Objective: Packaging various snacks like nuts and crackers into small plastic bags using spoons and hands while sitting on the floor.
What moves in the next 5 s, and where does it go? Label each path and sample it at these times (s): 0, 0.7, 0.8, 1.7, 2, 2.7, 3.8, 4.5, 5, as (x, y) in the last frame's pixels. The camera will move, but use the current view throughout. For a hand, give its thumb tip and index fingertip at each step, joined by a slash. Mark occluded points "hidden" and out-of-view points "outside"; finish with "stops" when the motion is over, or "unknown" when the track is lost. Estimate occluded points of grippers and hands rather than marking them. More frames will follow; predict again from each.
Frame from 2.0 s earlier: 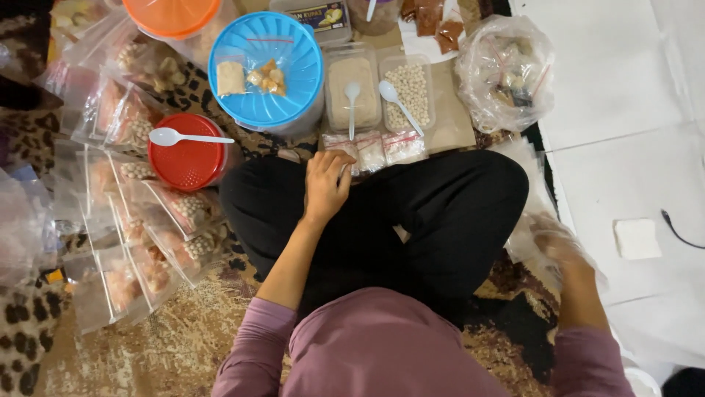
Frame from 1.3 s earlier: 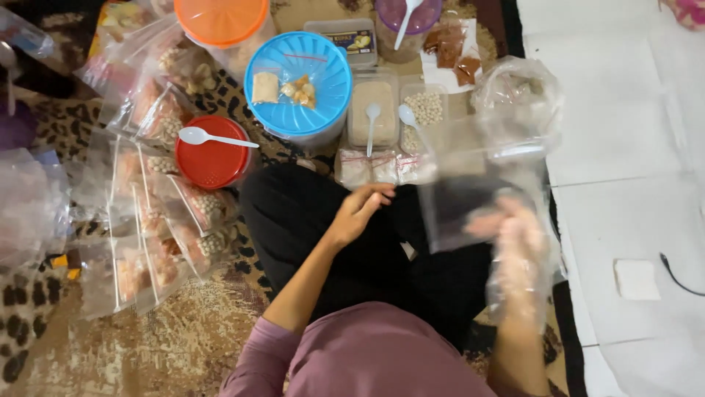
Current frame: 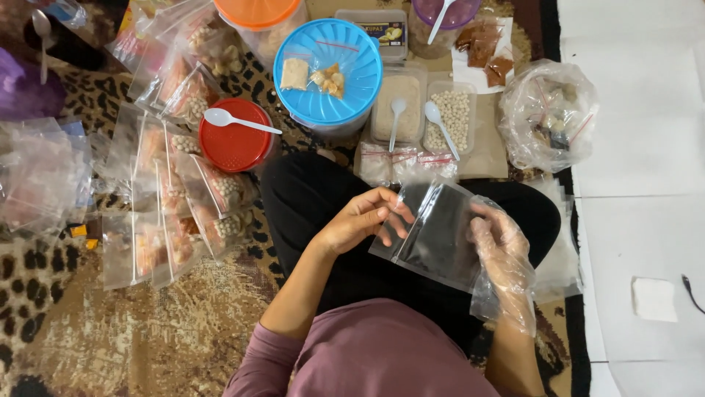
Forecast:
clear plastic zip pouch: (436, 233) (437, 234) (433, 233) (438, 201) (444, 197) (424, 195) (420, 207) (434, 192) (437, 235)
left hand: (387, 210)/(401, 206) (399, 223)/(410, 212) (399, 221)/(408, 212) (395, 223)/(403, 215) (386, 210)/(396, 217) (387, 225)/(389, 235) (412, 225)/(410, 236) (441, 252)/(440, 260) (457, 298)/(460, 305)
right hand: (476, 217)/(473, 205) (469, 222)/(468, 209) (465, 220)/(465, 208) (412, 210)/(413, 219) (394, 208)/(408, 208) (405, 213)/(403, 219) (432, 222)/(432, 199) (407, 201)/(405, 174) (421, 199)/(423, 184)

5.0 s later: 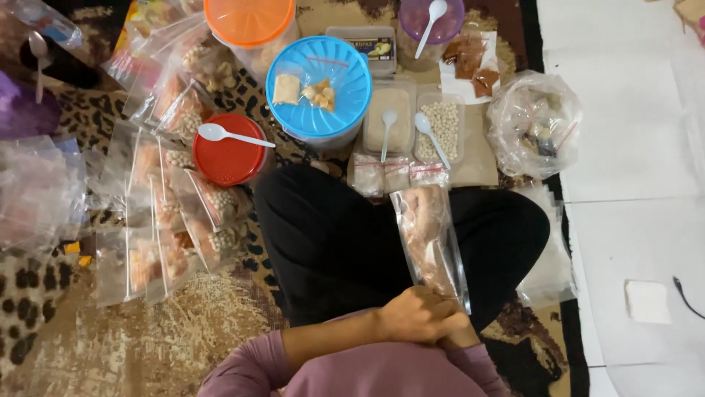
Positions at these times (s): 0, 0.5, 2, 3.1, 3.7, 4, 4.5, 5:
clear plastic zip pouch: (431, 248) (441, 269) (421, 269) (368, 194) (395, 181) (397, 176) (393, 175) (381, 191)
small packet of pale snacks: hidden hidden hidden hidden hidden (556, 128) (576, 119) (548, 126)
left hand: (452, 311)/(455, 318) (395, 225)/(402, 214) (410, 254)/(384, 204) (378, 207)/(364, 197) (391, 184)/(392, 186) (394, 175)/(394, 179) (391, 173)/(391, 178) (379, 186)/(389, 188)
right hand: (415, 213)/(416, 198) (433, 223)/(419, 228) (434, 270)/(427, 261) (413, 275)/(398, 254) (559, 123)/(555, 116) (534, 122)/(554, 122) (585, 115)/(589, 119) (555, 130)/(550, 118)

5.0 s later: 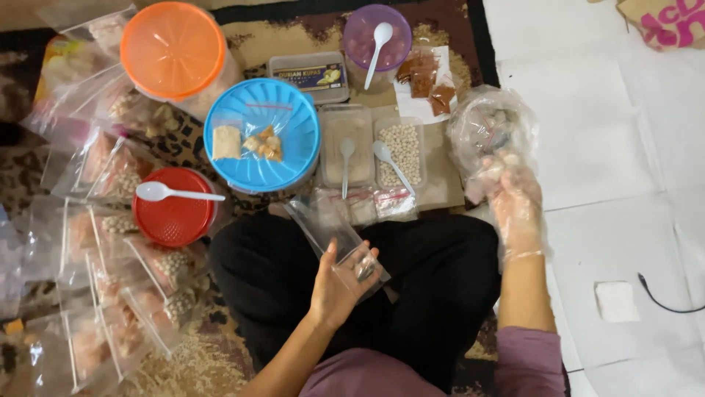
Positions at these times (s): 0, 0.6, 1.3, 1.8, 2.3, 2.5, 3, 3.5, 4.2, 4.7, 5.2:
clear plastic zip pouch: (336, 246) (323, 238) (323, 266) (335, 279) (333, 267) (334, 268) (327, 261) (349, 271) (340, 241) (349, 229) (349, 222)
small packet of pale snacks: (498, 168) (424, 257) (360, 316) (359, 305) (362, 287) (364, 285) (323, 247) (331, 239) (318, 207) (336, 198) (336, 194)
clear rectangular lid with durian label: (308, 77) (308, 77) (308, 77) (308, 77) (308, 77) (308, 77) (308, 77) (308, 77) (308, 77) (297, 72) (298, 65)
left hand: (331, 244)/(346, 238) (316, 240)/(336, 231) (311, 263)/(333, 246) (321, 271)/(337, 256) (317, 262)/(334, 241) (319, 261)/(336, 240) (319, 266)/(350, 241) (346, 282)/(351, 258) (318, 228)/(361, 227) (342, 233)/(364, 225) (339, 225)/(346, 216)
right hand: (504, 173)/(500, 157) (431, 255)/(435, 248) (366, 340)/(352, 300) (379, 320)/(382, 313) (389, 310)/(403, 306) (381, 316)/(389, 309) (357, 318)/(351, 302) (356, 321)/(340, 303) (395, 217)/(386, 209) (275, 88)/(297, 93) (281, 84)/(298, 87)

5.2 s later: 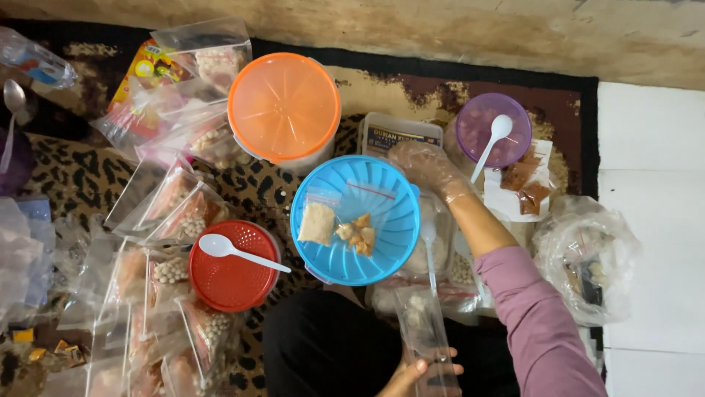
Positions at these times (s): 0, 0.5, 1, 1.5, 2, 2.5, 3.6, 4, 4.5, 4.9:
clear plastic zip pouch: (427, 344) (429, 359) (427, 363) (432, 361) (432, 357) (428, 351) (415, 353) (418, 365) (424, 396) (410, 380)
clear rectangular lid with durian label: (401, 141) (453, 104) (445, 249) stops
white plastic spoon: (491, 146) (491, 146) (491, 146) (486, 143) (443, 141) (406, 154) (522, 343) outside outside (545, 283)
small round yellowish snack ball: hidden hidden hidden hidden hidden (401, 146) (513, 383) outside (393, 352) (390, 323)
left hand: (423, 356)/(417, 323) (426, 361)/(428, 331) (416, 353)/(445, 347) (420, 349)/(446, 345) (423, 346)/(448, 345) (423, 347)/(445, 343) (389, 334)/(402, 328) (387, 356)/(409, 335) (384, 383)/(413, 369) (375, 370)/(416, 348)
right hand: (383, 164)/(398, 168) (435, 162)/(449, 170) (445, 277)/(447, 272) (474, 153)/(491, 141) (471, 143)/(462, 143) (425, 161)/(415, 156) outside outside outside (595, 376)/(581, 359)

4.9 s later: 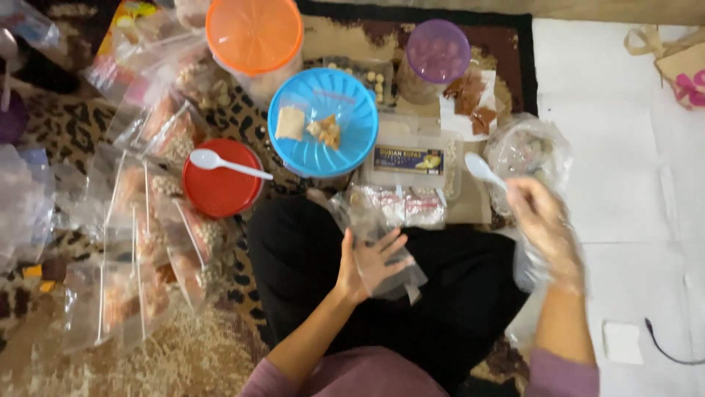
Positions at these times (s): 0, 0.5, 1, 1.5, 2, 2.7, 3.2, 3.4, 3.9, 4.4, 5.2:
clear plastic zip pouch: (378, 243) (377, 234) (381, 233) (384, 233) (380, 229) (378, 238) (375, 236) (387, 245) (378, 258) (390, 274) (403, 287)
small packet of pale snacks: hidden hidden hidden hidden hidden hidden hidden hidden (350, 222) (372, 220) (376, 233)
clear rectangular lid with durian label: (408, 160) (408, 160) (409, 161) (431, 59) (358, 83) (366, 79) stops
white plastic spoon: (491, 176) (443, 60) (450, 65) stops
small round yellowish snack ball: (358, 198) (361, 184) (367, 183) (367, 184) (365, 185) (362, 188) (354, 196) (364, 208) (343, 210) (375, 209) (385, 225)
left hand: (347, 231)/(383, 224) (359, 222)/(392, 222) (366, 219)/(396, 221) (367, 219)/(397, 219) (366, 218)/(401, 225) (364, 227)/(399, 227) (347, 227)/(374, 219) (359, 235)/(389, 227) (330, 227)/(365, 212) (357, 239)/(397, 224) (351, 215)/(383, 208)
right hand: (510, 193)/(503, 191) (449, 63)/(451, 51) (440, 148)/(448, 139) (458, 71)/(476, 51) (396, 76)/(392, 52) (398, 114)/(392, 111) (419, 250)/(420, 241) (383, 308)/(392, 279) (424, 333)/(418, 318) (385, 298)/(374, 272) (386, 284)/(380, 257)

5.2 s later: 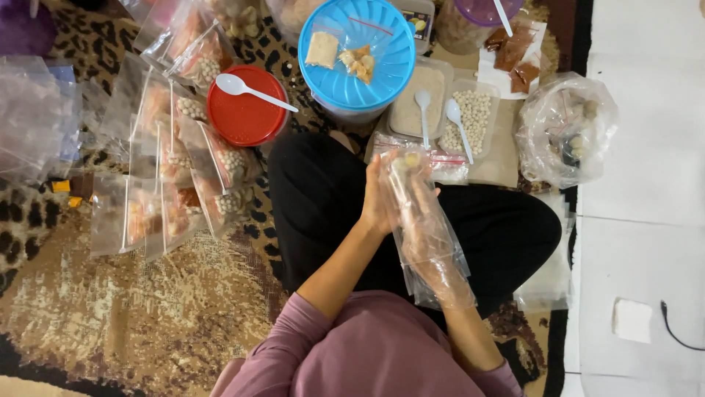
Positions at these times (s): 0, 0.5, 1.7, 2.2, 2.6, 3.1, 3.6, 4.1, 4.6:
clear plastic zip pouch: (423, 223) (415, 206) (296, 126) (296, 126) (294, 123) (295, 122) (294, 122) (285, 112) (285, 115)
small packet of pale snacks: (401, 169) (395, 164) (258, 98) (258, 98) (255, 96) (255, 96) (254, 95) (244, 82) (250, 87)
small round yellowish snack ball: (411, 161) (404, 158) (261, 85) (263, 84) (258, 82) (258, 83) (256, 82) (245, 69) (249, 75)
round blue lid: (356, 53) (356, 53) (357, 54) (355, 46) (345, 29) (356, 45) (356, 36) outside outside
small sachet of beige powder: (322, 49) (322, 49) (320, 51) (315, 40) (302, 25) (312, 35) (311, 24) outside hidden
small zip bag of cracker pieces: (359, 56) (359, 56) (361, 61) (357, 53) (347, 38) (358, 47) (359, 40) outside outside
left hand: (378, 145)/(410, 146) (374, 151)/(404, 153) (214, 101)/(261, 77) (215, 104)/(263, 77) (210, 103)/(260, 73) (214, 105)/(254, 75) (210, 103)/(254, 74) (200, 104)/(248, 61) (208, 111)/(248, 69)
right hand: (407, 216)/(405, 187) (407, 245)/(396, 210) (396, 26)/(413, 32) (391, 17)/(408, 23) (359, 15)/outside (384, 27)/(392, 22) (384, 19)/(391, 14) outside (358, 52)/(371, 39)

